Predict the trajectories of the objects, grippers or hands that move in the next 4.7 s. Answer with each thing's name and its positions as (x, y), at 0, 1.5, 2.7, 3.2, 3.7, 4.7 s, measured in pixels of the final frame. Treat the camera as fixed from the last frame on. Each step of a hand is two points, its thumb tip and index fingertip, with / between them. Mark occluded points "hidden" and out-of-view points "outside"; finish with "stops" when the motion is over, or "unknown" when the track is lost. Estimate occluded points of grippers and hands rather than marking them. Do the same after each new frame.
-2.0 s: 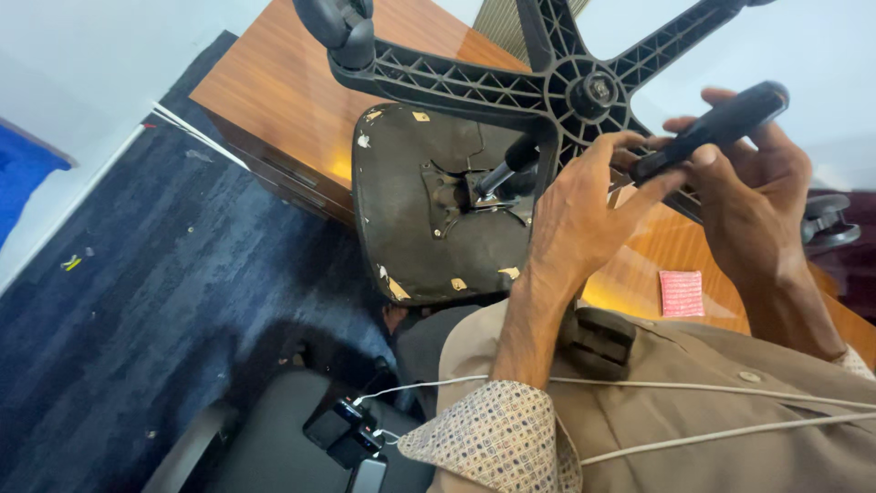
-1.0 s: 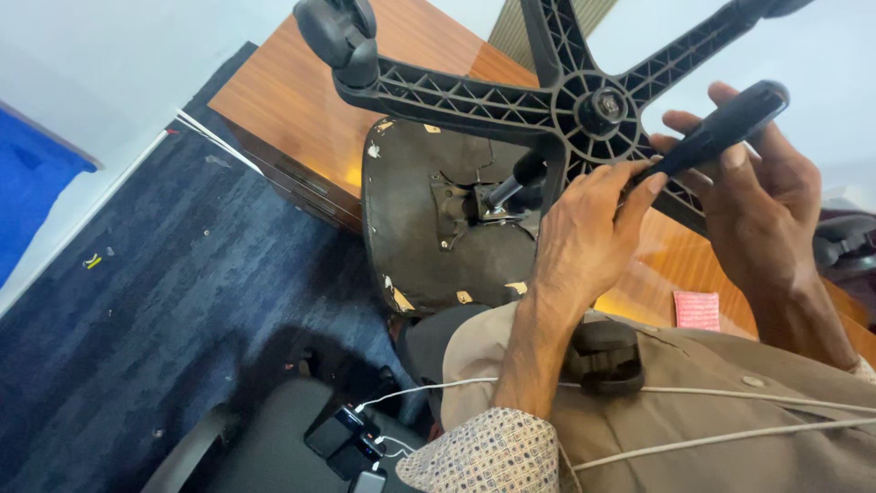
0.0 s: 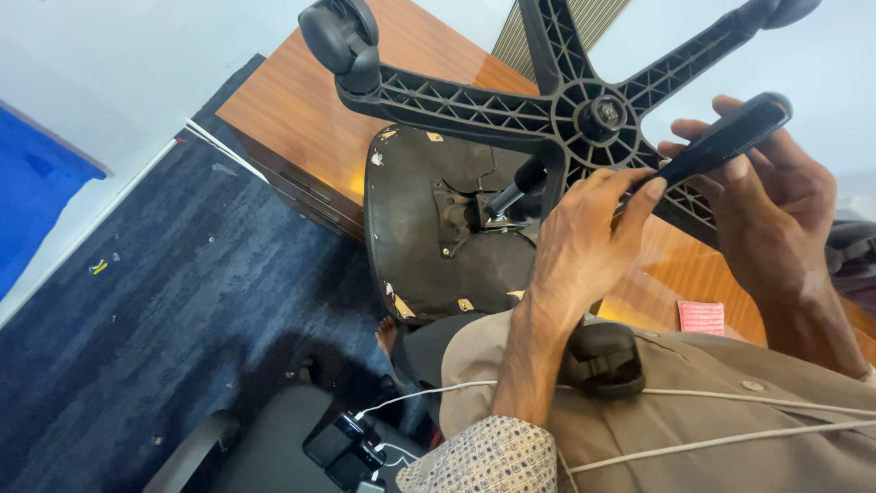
black-handled screwdriver: (712, 148) (702, 139) (707, 160) (712, 145) (718, 153) (704, 130)
left hand: (665, 187)/(651, 172) (653, 176)/(636, 158) (680, 202)/(649, 165) (679, 194)/(653, 165) (679, 193)/(660, 170) (649, 171)/(641, 161)
right hand: (736, 168)/(725, 123) (717, 175)/(720, 113) (689, 166)/(699, 125) (700, 145)/(706, 109) (707, 157)/(707, 123) (724, 158)/(707, 114)

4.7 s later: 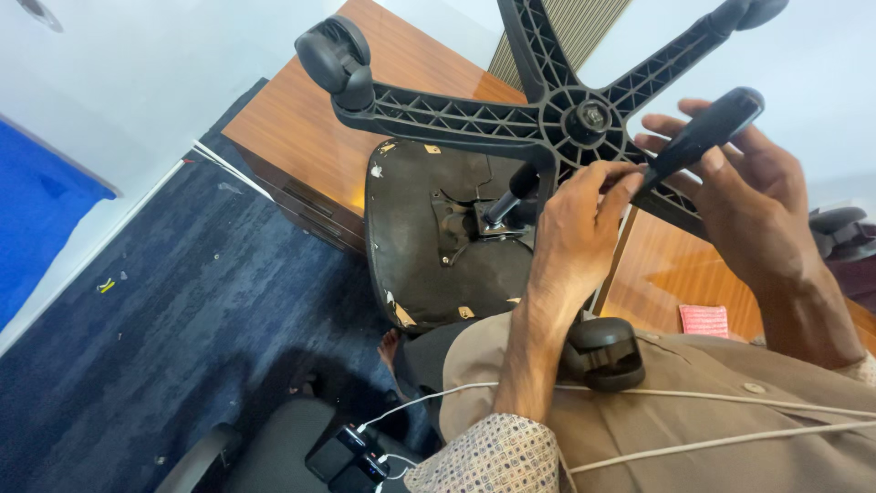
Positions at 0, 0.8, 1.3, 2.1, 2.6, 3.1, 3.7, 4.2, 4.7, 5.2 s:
black-handled screwdriver: (693, 141) (693, 157) (700, 156) (698, 156) (719, 133) (685, 133) (688, 140) (686, 145) (692, 154) (693, 157)
left hand: (641, 181)/(633, 172) (663, 194)/(643, 177) (658, 194)/(637, 175) (656, 201)/(624, 168) (675, 179)/(666, 154) (668, 176)/(642, 151) (658, 186)/(630, 163) (659, 190)/(630, 164) (663, 196)/(633, 169) (663, 208)/(635, 179)
right hand: (713, 167)/(695, 126) (672, 176)/(679, 140) (694, 167)/(686, 137) (678, 173)/(688, 139) (726, 143)/(721, 93) (684, 151)/(688, 110) (665, 157)/(669, 126) (671, 156)/(668, 123) (684, 152)/(678, 132) (689, 154)/(686, 134)

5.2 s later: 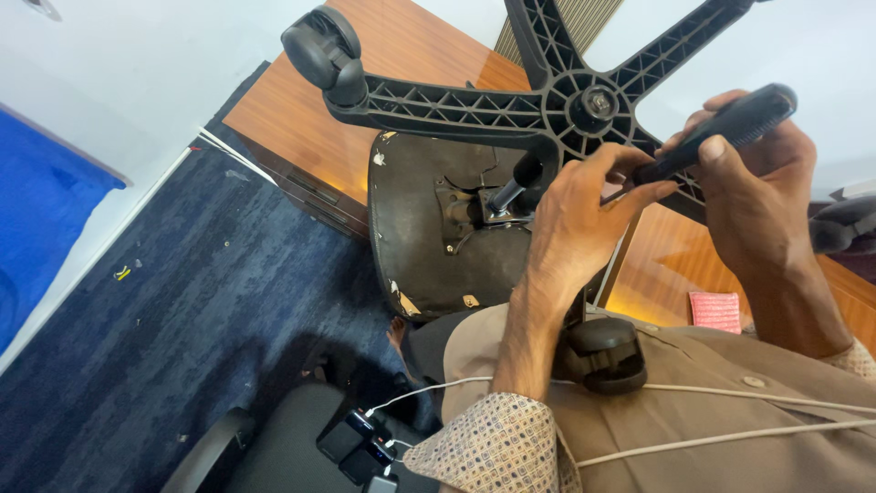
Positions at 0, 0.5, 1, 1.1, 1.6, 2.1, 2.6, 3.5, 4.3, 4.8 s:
black-handled screwdriver: (708, 137) (708, 137) (703, 130) (703, 126) (704, 120) (700, 118) (702, 117) (719, 114) (737, 142) (732, 135)
left hand: (675, 191)/(646, 160) (669, 182)/(648, 154) (666, 172)/(648, 149) (644, 162)/(640, 156) (647, 162)/(641, 147) (656, 169)/(639, 146) (657, 166)/(647, 147) (660, 160)/(656, 142) (700, 181)/(677, 150) (692, 179)/(667, 147)
right hand: (704, 133)/(701, 112) (701, 132)/(694, 107) (703, 135)/(700, 109) (724, 145)/(701, 101) (736, 131)/(703, 99) (718, 147)/(704, 96) (723, 146)/(711, 93) (753, 134)/(724, 98) (729, 137)/(727, 112) (720, 152)/(722, 115)

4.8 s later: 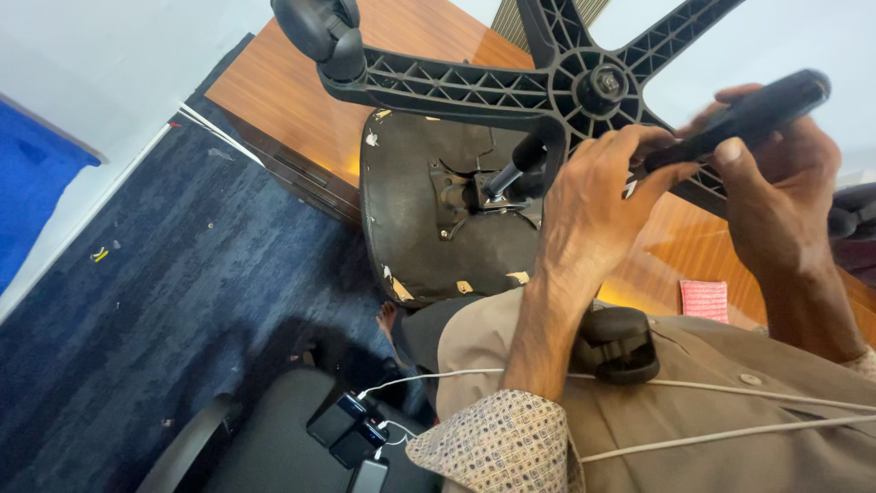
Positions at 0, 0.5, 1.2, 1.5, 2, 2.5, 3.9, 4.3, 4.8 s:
black-handled screwdriver: (730, 125) (718, 119) (719, 118) (718, 126) (717, 124) (718, 122) (713, 124) (716, 128) (702, 131)
left hand: (688, 168)/(664, 135) (680, 165)/(659, 141) (700, 173)/(656, 122) (688, 165)/(662, 143) (683, 169)/(655, 147) (680, 169)/(657, 146) (677, 177)/(653, 149) (696, 169)/(661, 142) (677, 176)/(651, 150)
right hand: (718, 141)/(720, 103) (736, 132)/(730, 90) (722, 135)/(738, 78) (737, 141)/(736, 82) (724, 147)/(729, 87) (719, 145)/(741, 78) (708, 137)/(713, 94) (701, 127)/(711, 105) (694, 136)/(707, 109)

